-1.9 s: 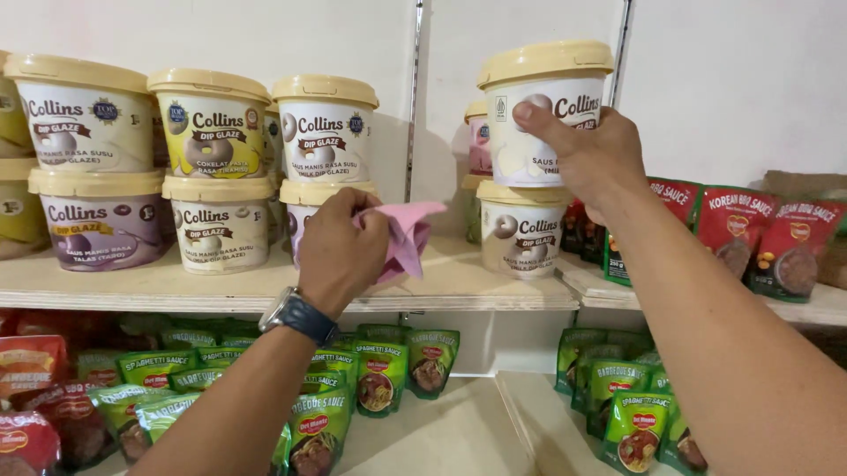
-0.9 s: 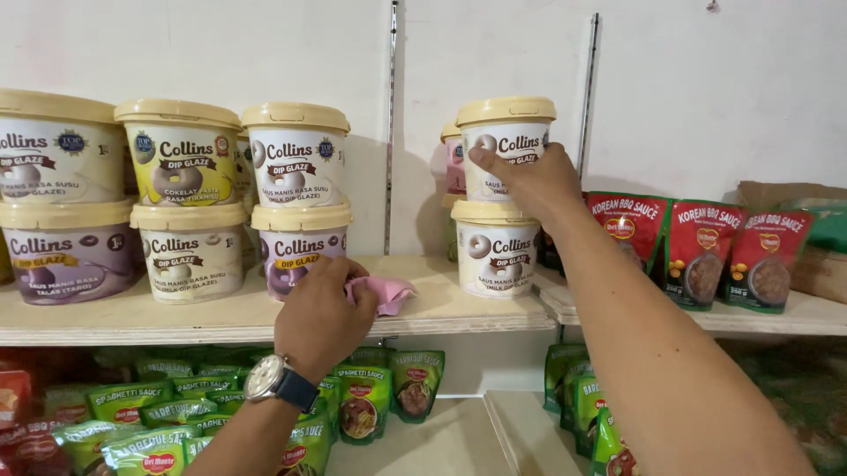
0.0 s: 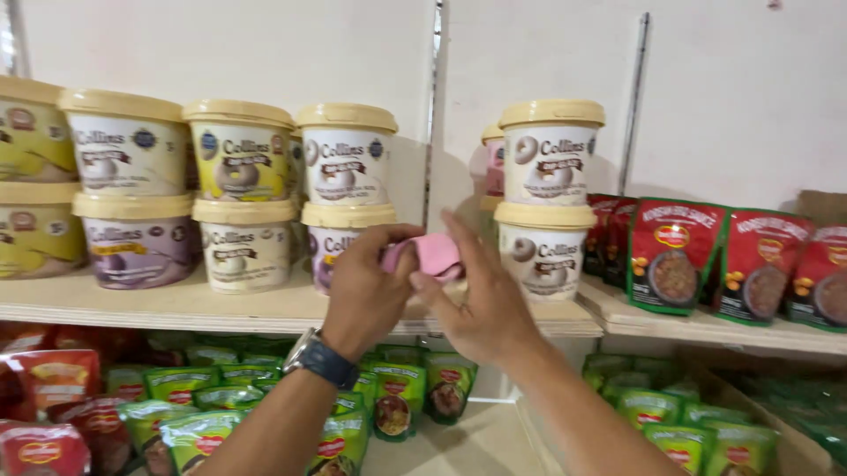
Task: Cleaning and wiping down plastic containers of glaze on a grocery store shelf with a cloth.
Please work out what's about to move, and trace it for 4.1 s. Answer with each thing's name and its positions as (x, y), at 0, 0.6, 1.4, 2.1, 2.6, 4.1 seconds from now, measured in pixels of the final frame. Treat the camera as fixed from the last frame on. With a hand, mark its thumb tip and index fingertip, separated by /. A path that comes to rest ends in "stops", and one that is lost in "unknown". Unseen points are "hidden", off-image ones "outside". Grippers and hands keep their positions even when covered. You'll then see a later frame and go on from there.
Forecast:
pink cloth: (430, 255) (457, 283) (507, 250) (501, 267) (461, 239) (462, 191)
white Collins milk glaze tub: (347, 155) (348, 155) (432, 252) (428, 269) (430, 265) (424, 260)
left hand: (409, 255)/(419, 240) (389, 180)/(316, 152) (480, 271)/(379, 219) (428, 337)/(372, 243) (438, 328)/(386, 269) (448, 320)/(391, 283)
right hand: (429, 275)/(451, 204) (457, 302)/(455, 275) (501, 253)/(512, 220) (493, 282)/(507, 239) (434, 295)/(442, 241) (466, 227)/(451, 193)

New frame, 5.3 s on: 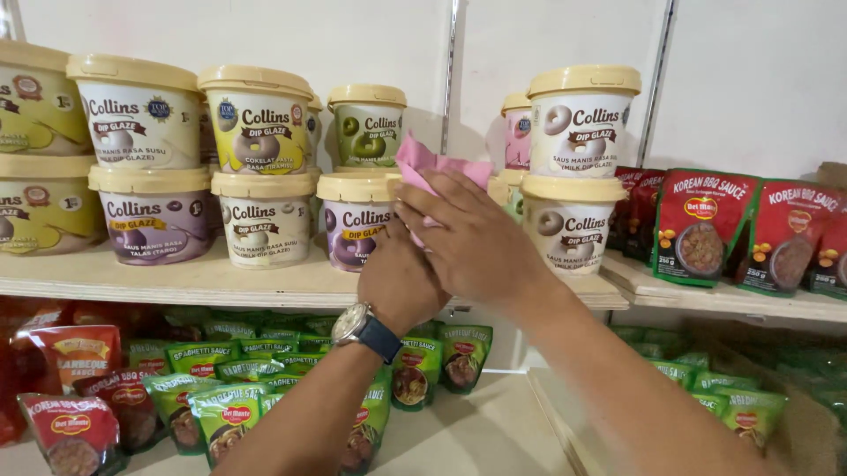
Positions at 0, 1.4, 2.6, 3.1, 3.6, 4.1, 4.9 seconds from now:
pink cloth: (434, 172) (454, 171) (455, 185) (443, 165) (467, 165) (524, 192) (488, 277)
left hand: (456, 266)/(416, 225) (485, 252)/(414, 230) (485, 259)/(425, 225) (482, 256)/(429, 217) (505, 273)/(404, 209) (475, 229)/(425, 225) (478, 254)/(414, 216)
right hand: (413, 234)/(394, 209) (460, 183)/(441, 179) (455, 192)/(441, 180) (459, 169)/(446, 174) (462, 170)/(454, 188) (517, 207)/(520, 174) (485, 325)/(491, 265)

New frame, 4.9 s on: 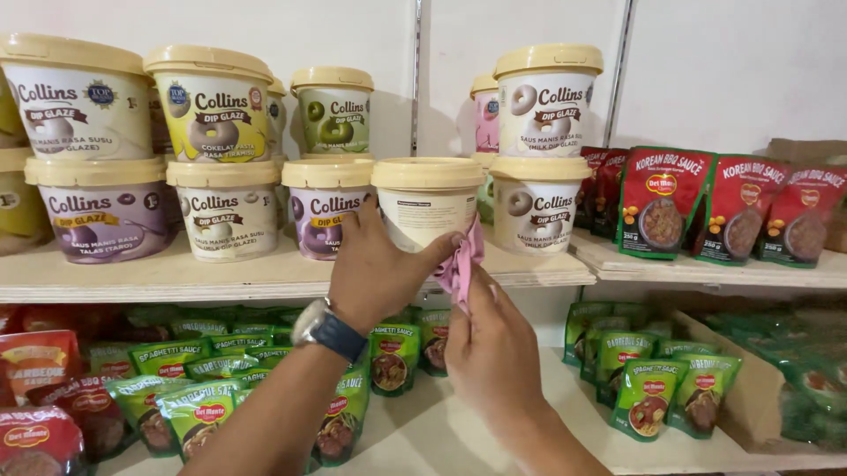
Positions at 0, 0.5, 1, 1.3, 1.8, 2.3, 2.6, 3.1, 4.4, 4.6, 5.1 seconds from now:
pink cloth: (462, 264) (405, 265) (399, 248) (404, 256) (395, 262) stops
white Collins milk glaze tub: (426, 212) (429, 219) (431, 208) (432, 207) (428, 201) (426, 200) (423, 196) (421, 195) stops
left hand: (451, 241)/(386, 205) (397, 259)/(392, 226) (394, 271)/(391, 235) (400, 267)/(402, 250) (394, 271)/(396, 236) stops
right hand: (460, 312)/(464, 252) (448, 258)/(478, 224) (440, 233)/(488, 157) (427, 237)/(463, 157) (415, 212)/(453, 157) (407, 212)/(441, 153) (422, 211)/(443, 153) (429, 206)/(442, 152) (431, 182)/(442, 153) (431, 181)/(441, 154) (427, 177)/(451, 138)

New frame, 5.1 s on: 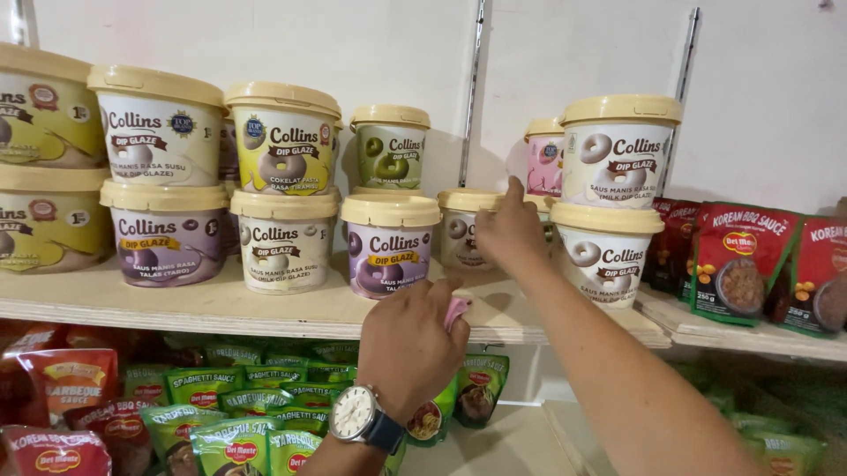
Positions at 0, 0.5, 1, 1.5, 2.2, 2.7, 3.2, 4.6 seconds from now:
pink cloth: (457, 309) (408, 312) (356, 222) (402, 228) (425, 231) (372, 208) (403, 222) (409, 198)
purple Collins taro glaze tub: (390, 246) (392, 247) (407, 272) (414, 258) (405, 260) (420, 266) (431, 267) (445, 264)
left hand: (457, 315)/(455, 281) (404, 298)/(404, 276) (360, 205)/(345, 194) (391, 235)/(406, 205) (445, 287)/(475, 251) (359, 242)/(372, 204) (392, 239)/(398, 206) (426, 221)/(423, 203)
right hand: (483, 217)/(509, 178) (412, 241)/(421, 207) (414, 248)/(457, 177) (378, 302)/(486, 213) (412, 296)/(482, 224) (377, 305)/(482, 218) (392, 307)/(486, 205) (408, 296)/(499, 215)

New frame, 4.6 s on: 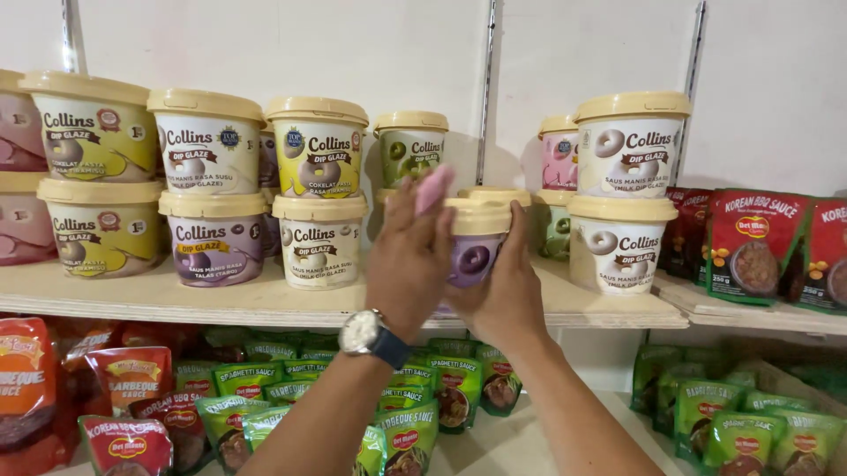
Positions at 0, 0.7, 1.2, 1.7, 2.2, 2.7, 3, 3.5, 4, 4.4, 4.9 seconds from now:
pink cloth: (433, 190) (386, 214) (466, 195) (444, 185) (407, 185) (401, 196) (394, 197) (390, 180) (479, 211) (514, 236) (519, 240)
left hand: (449, 210)/(444, 195) (420, 223)/(407, 193) (471, 228)/(480, 186) (475, 217)/(455, 176) (409, 208)/(412, 178) (403, 204)/(416, 196) (405, 203)/(414, 190) (392, 193)/(416, 187) (489, 217)/(454, 128) (482, 214)/(463, 199) (463, 215)/(451, 204)
right hand: (435, 279)/(513, 203) (426, 280)/(516, 201) (454, 276)/(518, 207) (436, 279)/(525, 198) (434, 277)/(529, 184) (443, 270)/(513, 187) (423, 268)/(520, 193) (443, 279)/(510, 198) (455, 269)/(487, 228) (508, 258)/(516, 213) (499, 268)/(538, 215)

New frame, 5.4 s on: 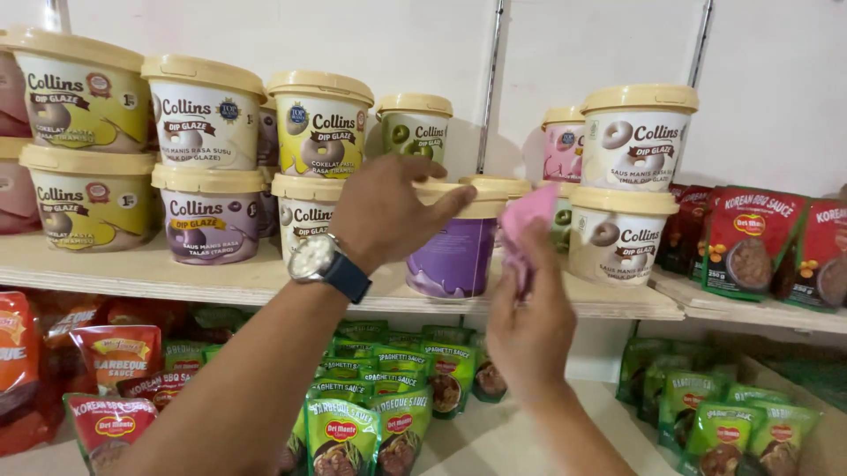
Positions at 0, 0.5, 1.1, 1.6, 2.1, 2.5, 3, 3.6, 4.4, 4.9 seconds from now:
pink cloth: (527, 225) (437, 287) (441, 287) (503, 248) (506, 286) (508, 283) (507, 280) (506, 281) (505, 249) (505, 233)
purple Collins taro glaze tub: (453, 241) (452, 240) (437, 233) (455, 241) (470, 240) (486, 182) (512, 122) (508, 136) stops
left hand: (464, 195)/(439, 178) (463, 201)/(441, 195) (460, 200)/(408, 184) (463, 242)/(417, 176) (501, 254)/(411, 193) (516, 186)/(481, 178) (543, 121)/(509, 132) (540, 138)/(503, 146) (533, 159)/(484, 140) (524, 156)/(474, 136)
right hand: (502, 276)/(518, 232) (408, 321)/(404, 281) (419, 340)/(404, 290) (501, 291)/(504, 250) (506, 312)/(506, 283) (512, 317)/(507, 298) (507, 311)/(503, 300) (511, 304)/(506, 295) (503, 254)/(487, 252) (503, 251)/(487, 251)

